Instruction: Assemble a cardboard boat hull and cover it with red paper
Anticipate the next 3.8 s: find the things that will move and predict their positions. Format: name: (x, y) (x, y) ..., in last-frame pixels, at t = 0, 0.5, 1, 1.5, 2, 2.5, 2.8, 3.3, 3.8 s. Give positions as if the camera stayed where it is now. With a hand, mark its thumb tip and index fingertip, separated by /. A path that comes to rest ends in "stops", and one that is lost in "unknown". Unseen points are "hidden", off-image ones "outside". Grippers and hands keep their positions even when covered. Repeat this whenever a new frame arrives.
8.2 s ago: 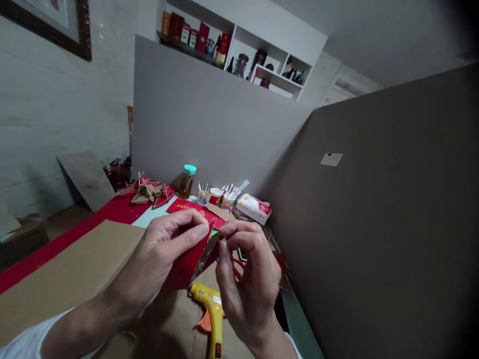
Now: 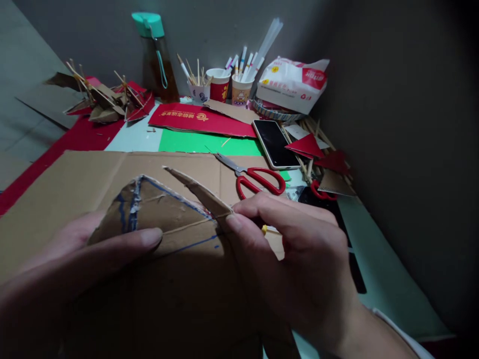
red and brown cardboard boat hull: (172, 261) (177, 262) (172, 266) (143, 282) (120, 289) (137, 295) hidden (187, 333) (191, 310)
right hand: (234, 213)/(232, 240) (227, 224)/(225, 249) (226, 224)/(221, 241) (206, 293)/(180, 243) (180, 299)/(156, 300) (186, 309)/(173, 245) unknown

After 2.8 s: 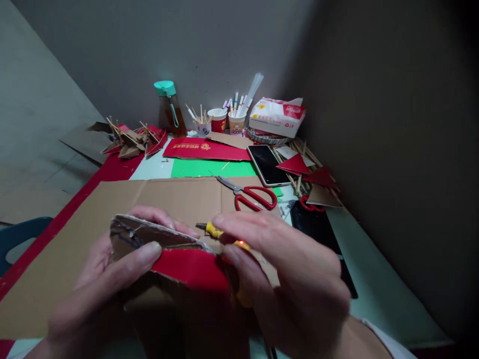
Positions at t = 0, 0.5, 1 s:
red and brown cardboard boat hull: (176, 289) (193, 300) (197, 294)
left hand: (166, 239)/(164, 228) (191, 237)/(191, 231) (206, 240)/(206, 229)
right hand: (226, 248)/(209, 233) (223, 247)/(218, 260) (214, 245)/(223, 258)

